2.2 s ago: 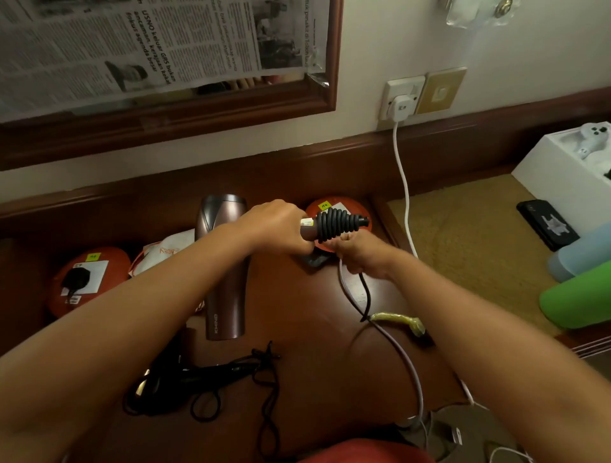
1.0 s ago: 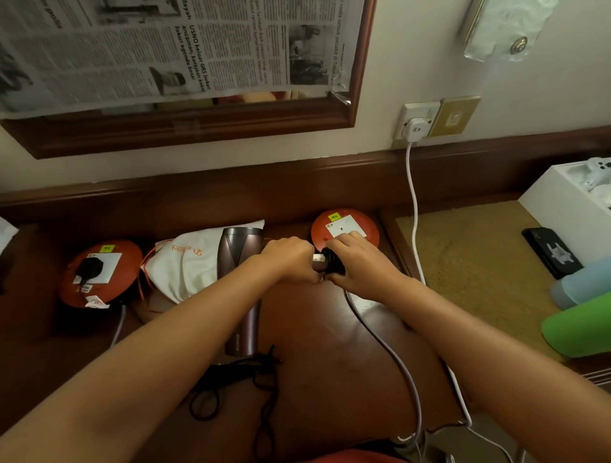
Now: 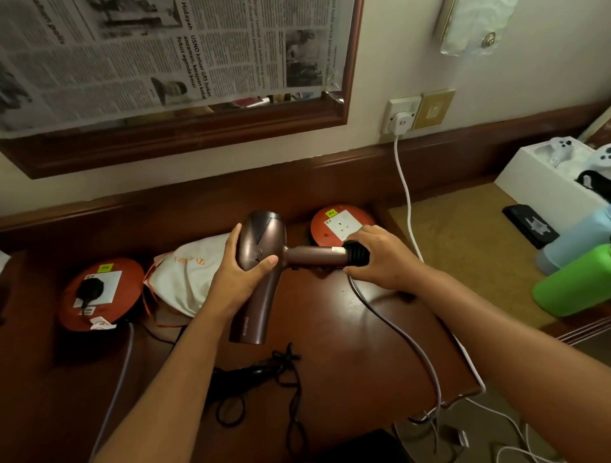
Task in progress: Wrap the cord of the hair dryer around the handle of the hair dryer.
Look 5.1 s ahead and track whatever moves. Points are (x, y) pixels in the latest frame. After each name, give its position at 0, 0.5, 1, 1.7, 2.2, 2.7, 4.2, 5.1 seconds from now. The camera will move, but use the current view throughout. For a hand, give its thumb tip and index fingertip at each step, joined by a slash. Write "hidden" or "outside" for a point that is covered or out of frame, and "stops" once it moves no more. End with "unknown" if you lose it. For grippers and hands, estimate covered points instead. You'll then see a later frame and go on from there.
bronze hair dryer: (265, 263) (273, 260) (264, 250) (270, 230) (274, 237) (276, 240) (267, 239) (260, 239)
left hand: (275, 256)/(238, 221) (287, 252)/(240, 223) (271, 239)/(225, 223) (274, 218)/(244, 200) (289, 220)/(259, 192) (290, 230)/(261, 190) (271, 226)/(236, 205) (274, 224)/(249, 188)
right hand: (344, 268)/(345, 243) (352, 258)/(350, 232) (347, 250)/(339, 265) (342, 221)/(349, 241) (368, 226)/(363, 231) (357, 220)/(380, 213) (338, 236)/(328, 263) (359, 238)/(350, 242)

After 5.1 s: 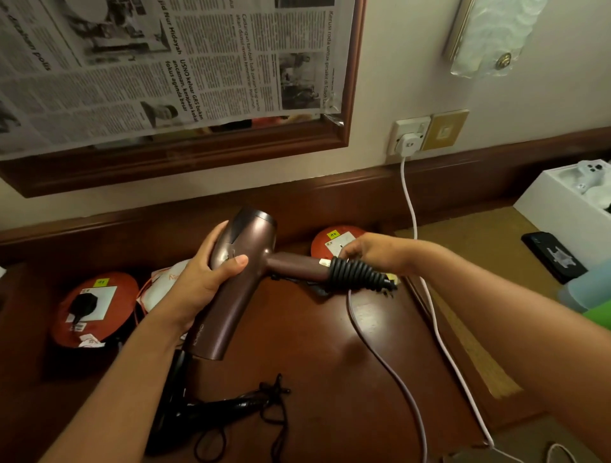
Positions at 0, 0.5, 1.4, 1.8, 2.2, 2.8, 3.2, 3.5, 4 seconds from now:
bronze hair dryer: (243, 272) (260, 272) (280, 293) (284, 311) (281, 322) (282, 318) stops
left hand: (252, 260)/(233, 217) (274, 270)/(244, 222) (293, 300)/(255, 259) (299, 318)/(266, 280) (292, 324)/(263, 294) (288, 314)/(266, 290) (287, 316)/(265, 291) (282, 330)/(261, 297) (272, 329)/(263, 303)
right hand: (353, 272)/(342, 275) (349, 265)/(342, 265) (341, 303)/(337, 292) (350, 331)/(342, 317) (330, 346)/(332, 324) (348, 340)/(337, 325) (344, 348)/(340, 318) (342, 344)/(346, 319) (347, 341)/(354, 323)

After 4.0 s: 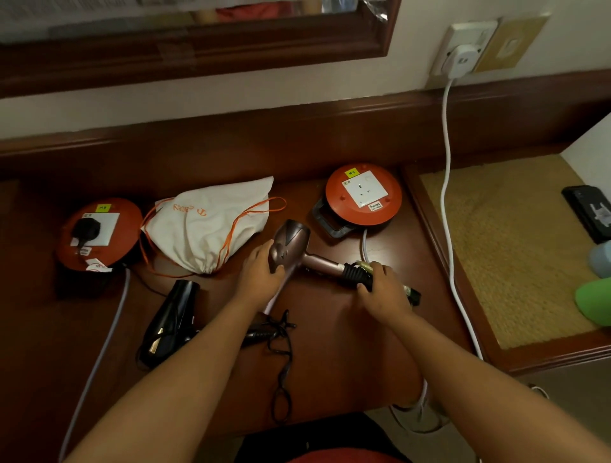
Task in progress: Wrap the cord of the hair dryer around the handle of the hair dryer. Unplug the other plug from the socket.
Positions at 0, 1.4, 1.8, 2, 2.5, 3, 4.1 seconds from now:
left hand: (282, 267)/(273, 240) (82, 233)/(80, 218) (85, 228)/(80, 213) (86, 229)/(82, 214) (84, 230)/(79, 215) (90, 235)/(81, 220) (79, 243)/(70, 214)
right hand: (359, 285)/(368, 267) (115, 242)/(127, 234) (104, 237)/(109, 221) (106, 239)/(109, 223) (106, 235)/(110, 221) (113, 236)/(115, 224) (95, 238)/(102, 217)

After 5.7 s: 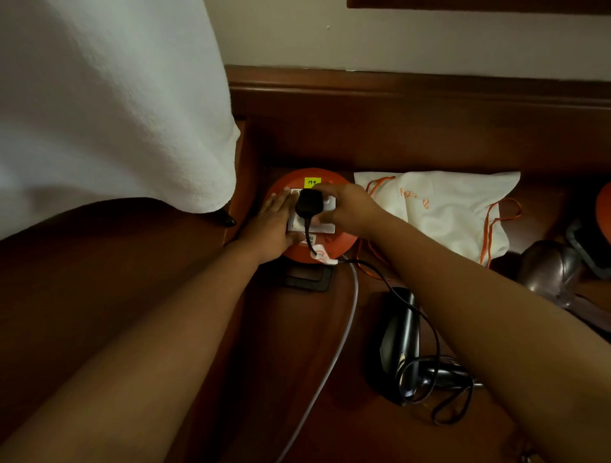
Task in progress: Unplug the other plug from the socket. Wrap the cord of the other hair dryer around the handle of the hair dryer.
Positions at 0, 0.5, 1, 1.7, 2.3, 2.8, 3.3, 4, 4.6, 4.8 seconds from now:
black hair dryer: (401, 353) (401, 353) (401, 353) (406, 352) (405, 363) (432, 355) (459, 329) (575, 377) outside outside
black plug with cord: (309, 202) (324, 194) (497, 229) outside outside outside outside outside outside outside
left hand: (302, 232)/(294, 187) (302, 232)/(293, 188) (376, 300)/(372, 264) (447, 396)/(446, 356) (469, 416)/(445, 376) (508, 395)/(482, 337) (540, 340)/(502, 292) outside/(602, 306) outside outside
right hand: (315, 217)/(310, 190) (325, 212)/(328, 182) (457, 236)/(481, 200) outside outside (610, 386)/(599, 365) outside outside outside outside

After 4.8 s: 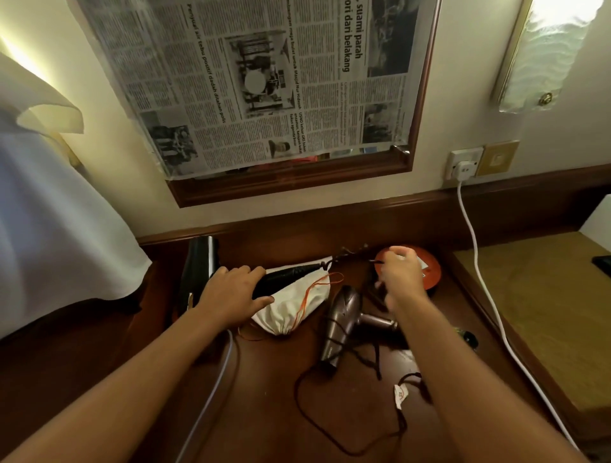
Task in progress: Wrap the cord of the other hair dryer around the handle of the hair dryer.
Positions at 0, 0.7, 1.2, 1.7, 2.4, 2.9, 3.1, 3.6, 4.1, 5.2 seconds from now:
black hair dryer: (199, 282) (201, 239) (209, 244) (226, 246) (210, 238) (214, 243) (218, 243) (236, 255) (240, 254) (205, 243)
black plug with cord: (424, 389) (439, 375) (440, 378) (441, 381) (409, 349) (395, 349) (398, 352) (407, 358) (417, 365) (410, 367)
left hand: (276, 291)/(267, 267) (290, 245)/(287, 216) (324, 247)/(289, 233) (327, 263)/(302, 264) (301, 258)/(283, 251) (304, 251)/(283, 252) (309, 248)/(287, 250) (331, 256)/(303, 264) (337, 266)/(315, 266) (308, 274)/(284, 268)
right hand: (388, 257)/(389, 248) (342, 230)/(343, 199) (359, 241)/(334, 254) (352, 255)/(358, 270) (315, 235)/(323, 244) (317, 240)/(325, 230) (322, 243)/(334, 223) (353, 262)/(345, 259) (353, 267)/(340, 282) (333, 243)/(333, 252)

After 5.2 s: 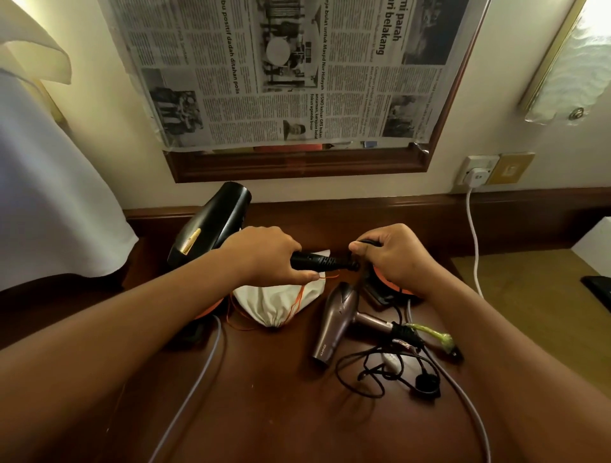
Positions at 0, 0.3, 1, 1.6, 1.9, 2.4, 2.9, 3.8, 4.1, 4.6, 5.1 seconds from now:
black hair dryer: (210, 229) (206, 238) (213, 247) (230, 247) (228, 247) (223, 239) (216, 264) (218, 262) (227, 263) (230, 266) (215, 268)
left hand: (321, 274)/(292, 263) (320, 266)/(291, 254) (327, 252)/(300, 254) (342, 274)/(310, 272) (337, 285)/(310, 276) (335, 284)/(306, 276) (334, 278)/(298, 281) (335, 273)/(304, 277) (340, 273)/(310, 280) (341, 281)/(313, 287) (332, 306)/(299, 300)
right hand: (351, 242)/(349, 252) (349, 248)/(348, 260) (348, 279)/(335, 279) (359, 283)/(354, 296) (367, 275)/(364, 283) (369, 240)/(367, 250) (358, 272)/(351, 269) (354, 293)/(340, 316) (362, 299)/(361, 324) (360, 289)/(358, 298) (360, 262)/(362, 269)

